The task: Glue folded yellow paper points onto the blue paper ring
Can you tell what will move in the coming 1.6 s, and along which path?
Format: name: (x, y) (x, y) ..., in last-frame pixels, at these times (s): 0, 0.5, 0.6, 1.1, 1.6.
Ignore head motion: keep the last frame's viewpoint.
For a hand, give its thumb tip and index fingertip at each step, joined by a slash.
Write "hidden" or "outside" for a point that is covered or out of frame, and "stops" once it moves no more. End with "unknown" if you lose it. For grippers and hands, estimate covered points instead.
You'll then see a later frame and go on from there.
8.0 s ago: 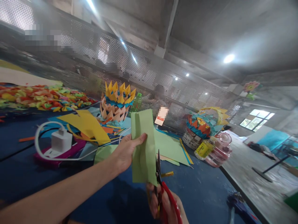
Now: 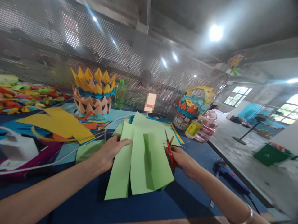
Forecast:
light green creased paper sheet: (141, 162) (142, 161) (142, 161) (150, 155) (155, 169)
scissors with red and yellow handles: (169, 150) (167, 148) (170, 147) (191, 141) (186, 152)
right hand: (160, 146)/(165, 151) (157, 141)/(159, 149) (159, 141)/(162, 150) (177, 142)/(185, 144) (183, 152)/(186, 153)

